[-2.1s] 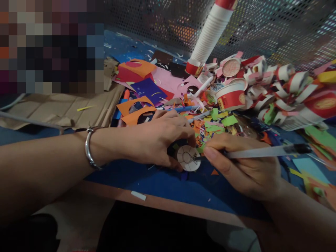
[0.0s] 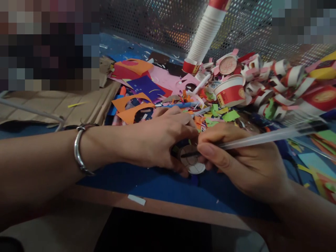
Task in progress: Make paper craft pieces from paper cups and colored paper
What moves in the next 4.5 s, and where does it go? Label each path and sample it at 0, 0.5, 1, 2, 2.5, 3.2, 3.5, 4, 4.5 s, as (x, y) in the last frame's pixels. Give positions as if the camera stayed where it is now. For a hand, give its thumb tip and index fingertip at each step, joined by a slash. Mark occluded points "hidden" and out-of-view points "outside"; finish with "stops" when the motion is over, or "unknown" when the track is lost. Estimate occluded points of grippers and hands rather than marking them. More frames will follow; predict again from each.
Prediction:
translucent pen with black tip: (255, 140) (271, 161) (255, 144) (269, 154) (267, 154) (266, 154) (268, 154) stops
right hand: (198, 147)/(201, 156) (212, 150)/(213, 160) (202, 151)/(206, 169) (211, 150)/(210, 160) (207, 153)/(210, 165) (214, 150)/(219, 167) (216, 150)/(217, 167) (213, 154)/(216, 169) (213, 153)/(216, 170)

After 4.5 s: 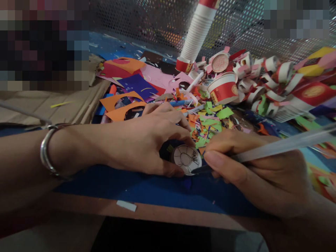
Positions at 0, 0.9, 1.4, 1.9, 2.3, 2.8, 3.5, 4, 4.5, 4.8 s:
translucent pen with black tip: (265, 150) (264, 152) (265, 151) (264, 150) (262, 152) (261, 157) (262, 160) (262, 152) stops
right hand: (206, 153)/(210, 170) (204, 155)/(207, 171) (205, 153)/(206, 169) (204, 153)/(206, 170) (202, 155)/(203, 170) (202, 155)/(206, 173) (200, 158)/(204, 174) (201, 157)/(203, 173) (205, 153)/(207, 170) (204, 152)/(206, 170)

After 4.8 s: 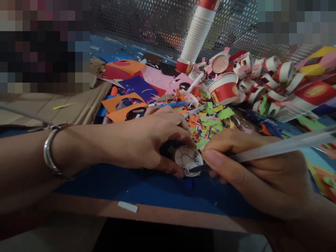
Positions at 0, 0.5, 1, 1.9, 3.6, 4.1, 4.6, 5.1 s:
translucent pen with black tip: (264, 151) (262, 155) (261, 157) (261, 157) (262, 153) (262, 157) (263, 148) (263, 151)

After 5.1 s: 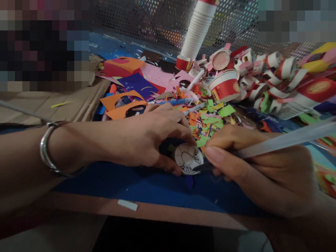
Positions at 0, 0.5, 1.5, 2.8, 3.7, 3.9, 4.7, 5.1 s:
translucent pen with black tip: (265, 147) (260, 144) (257, 146) (258, 151) stops
right hand: (207, 148)/(212, 168) (206, 142)/(206, 154) (197, 147)/(204, 162) (199, 150)/(200, 164) (198, 149)/(199, 160) (200, 149)/(200, 159) (199, 148)/(200, 159) (201, 148)/(202, 162)

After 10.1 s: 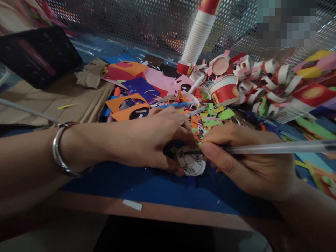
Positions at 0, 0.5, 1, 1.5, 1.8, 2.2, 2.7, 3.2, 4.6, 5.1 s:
translucent pen with black tip: (261, 149) (259, 150) (262, 150) (264, 150) (262, 151) (263, 154) (262, 154) (262, 153) (268, 153) (277, 144)
right hand: (204, 146)/(206, 160) (202, 147)/(203, 159) (205, 148)/(207, 161) (207, 146)/(207, 158) (205, 147)/(206, 160) (206, 150)/(208, 162) (205, 151)/(207, 163) (205, 150)/(208, 165) (210, 153)/(213, 169) (223, 142)/(225, 158)

